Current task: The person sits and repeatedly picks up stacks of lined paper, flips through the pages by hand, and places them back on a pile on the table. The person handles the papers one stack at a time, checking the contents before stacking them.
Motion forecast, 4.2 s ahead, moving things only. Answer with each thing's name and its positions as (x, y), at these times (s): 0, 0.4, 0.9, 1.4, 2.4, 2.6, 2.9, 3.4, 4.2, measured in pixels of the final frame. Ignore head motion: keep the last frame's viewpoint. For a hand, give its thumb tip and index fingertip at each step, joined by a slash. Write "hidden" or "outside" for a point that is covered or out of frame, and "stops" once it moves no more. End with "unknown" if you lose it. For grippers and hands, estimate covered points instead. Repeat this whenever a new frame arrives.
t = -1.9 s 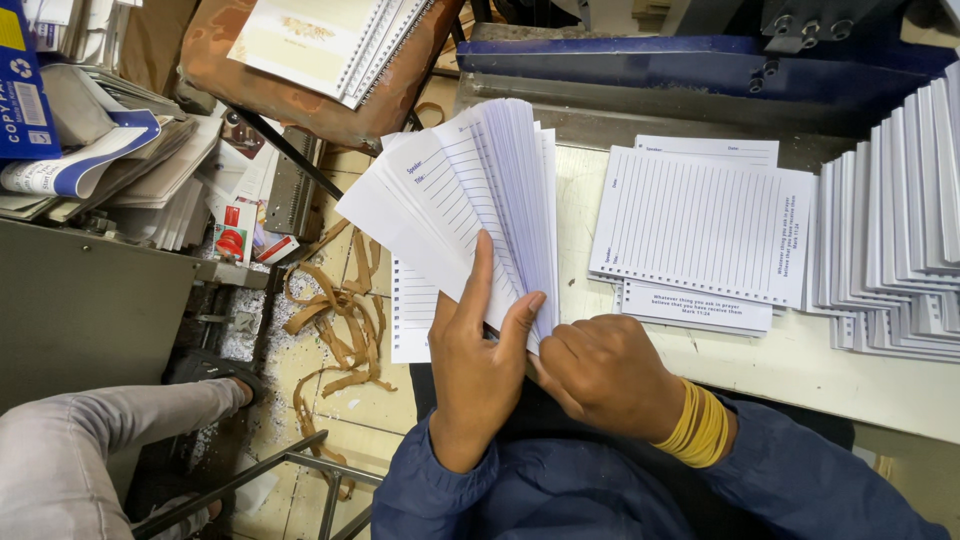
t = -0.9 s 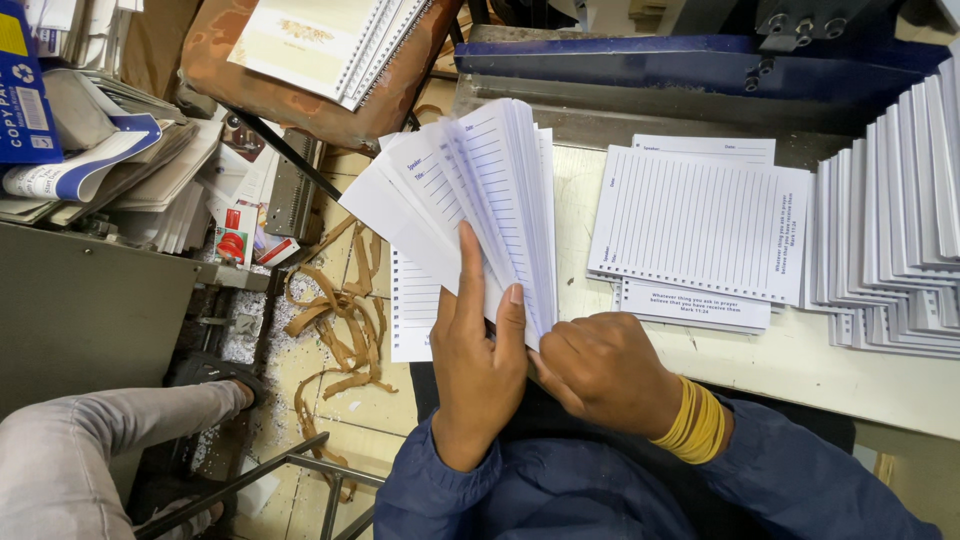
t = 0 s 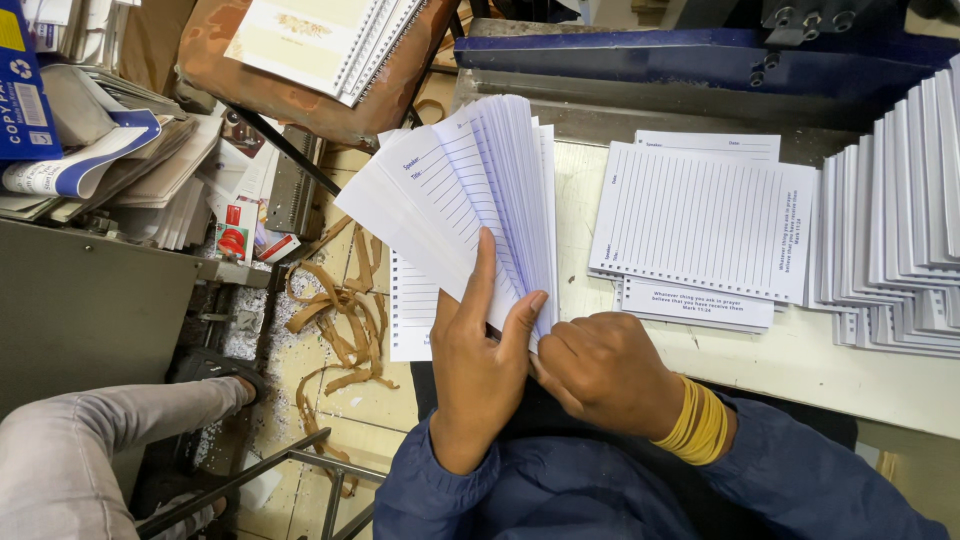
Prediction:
stack of lined punched paper: (459, 199) (459, 201) (465, 202) (461, 202) (459, 204) (460, 203) (463, 202) (429, 211) (773, 413)
left hand: (541, 290)/(475, 222) (534, 290)/(476, 225) (512, 283)/(497, 219) (540, 286)/(476, 223) (552, 294)/(464, 223) (545, 295)/(465, 226) (545, 295)/(467, 227) (516, 292)/(449, 222) (569, 392)/(607, 353)
right hand: (525, 362)/(555, 361) (523, 361)/(558, 366) (527, 356)/(563, 367) (523, 361)/(564, 367) (522, 357)/(559, 365) (522, 359)/(559, 365) (522, 360)/(561, 369) (548, 346)/(576, 345) (766, 380)/(713, 336)

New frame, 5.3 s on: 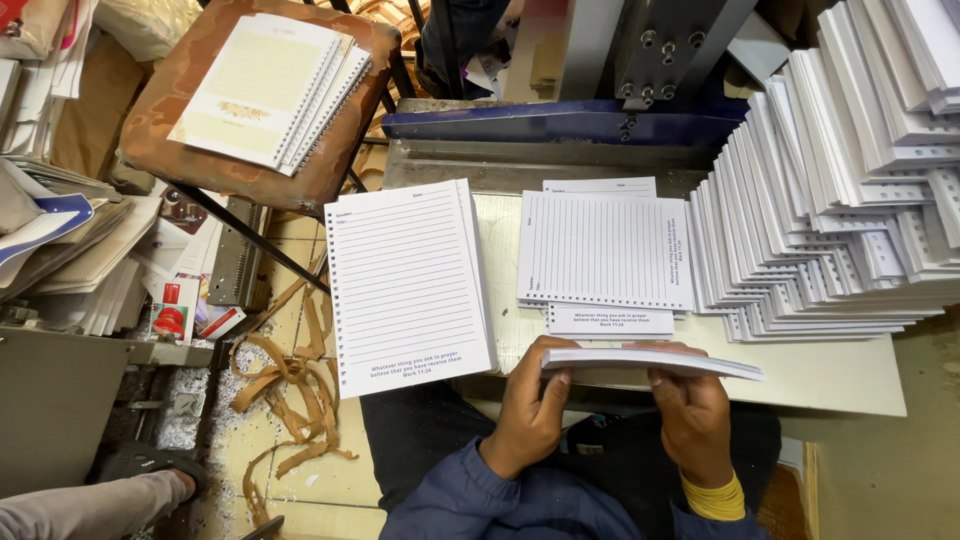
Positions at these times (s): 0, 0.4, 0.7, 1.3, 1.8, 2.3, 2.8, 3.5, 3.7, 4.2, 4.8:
stack of lined punched paper: (648, 361) (648, 377) (649, 378) (645, 365) (622, 239) (612, 246) stops
stack of lined punched paper: (410, 287) (410, 287) (410, 287) (410, 287) (410, 287) (410, 287) (410, 287) (390, 257) (389, 258) (388, 260) (382, 263)
left hand: (562, 368)/(577, 352) (573, 379)/(556, 324) (572, 378)/(577, 340) (557, 379)/(566, 358) (573, 280)/(547, 234) (571, 278)/(545, 244) (534, 400)/(554, 374) (424, 290)/(432, 281) (465, 311)/(420, 275) (458, 309)/(413, 273) (460, 315)/(422, 292)
right hand: (656, 372)/(648, 351) (650, 378)/(672, 329) (654, 378)/(669, 338) (654, 382)/(644, 365) (674, 297)/(692, 255) (674, 290)/(685, 254) (595, 354)/(596, 376) (461, 370)/(496, 383) stops

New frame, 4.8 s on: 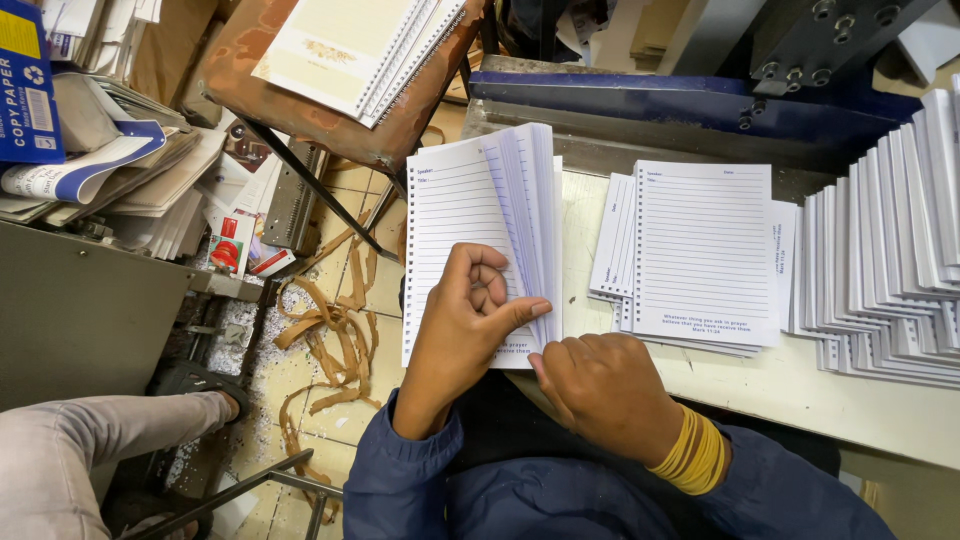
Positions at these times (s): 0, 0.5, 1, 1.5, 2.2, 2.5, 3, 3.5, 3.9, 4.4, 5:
left hand: (546, 303)/(506, 272) (541, 302)/(500, 278) (518, 307)/(507, 296) (538, 307)/(489, 256) (541, 316)/(482, 243) (540, 315)/(484, 242) (539, 313)/(482, 242) (494, 312)/(452, 245) (545, 318)/(487, 248) (541, 315)/(484, 248) (538, 310)/(479, 242)

